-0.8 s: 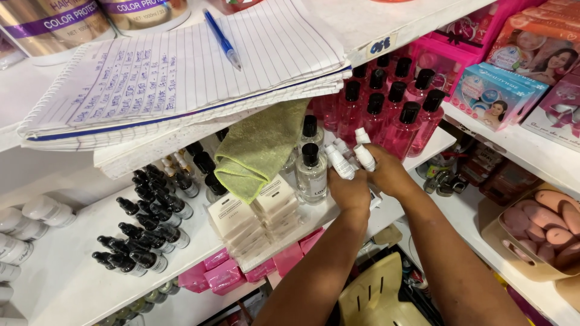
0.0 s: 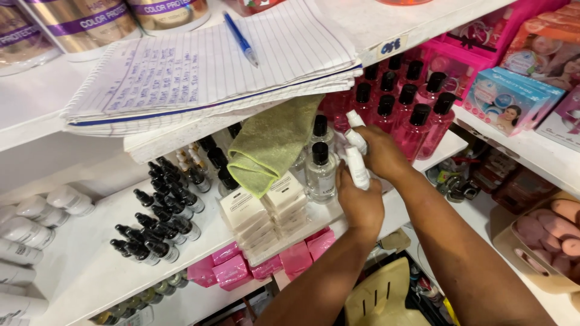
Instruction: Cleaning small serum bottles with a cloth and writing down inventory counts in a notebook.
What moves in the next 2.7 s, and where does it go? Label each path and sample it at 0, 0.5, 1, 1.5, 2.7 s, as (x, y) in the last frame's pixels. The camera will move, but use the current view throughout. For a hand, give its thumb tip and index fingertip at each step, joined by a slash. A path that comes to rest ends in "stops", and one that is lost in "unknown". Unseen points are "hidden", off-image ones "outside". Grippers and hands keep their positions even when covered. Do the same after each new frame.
bunch of small white serum bottles: (357, 169) (360, 185) (361, 189) (360, 187) (345, 171)
small white serum bottle: (357, 141) (342, 135) (345, 136) (354, 135) (378, 182)
small white serum bottle: (355, 120) (345, 115) (346, 113) hidden (351, 146)
left hand: (372, 178)/(350, 159) (379, 195)/(372, 186) (378, 197)/(369, 184) (378, 197)/(371, 185) (361, 173)/(356, 163)
right hand: (351, 156)/(349, 133) (339, 152)/(337, 122) (350, 149)/(340, 122) (351, 150)/(357, 128) (383, 202)/(380, 186)

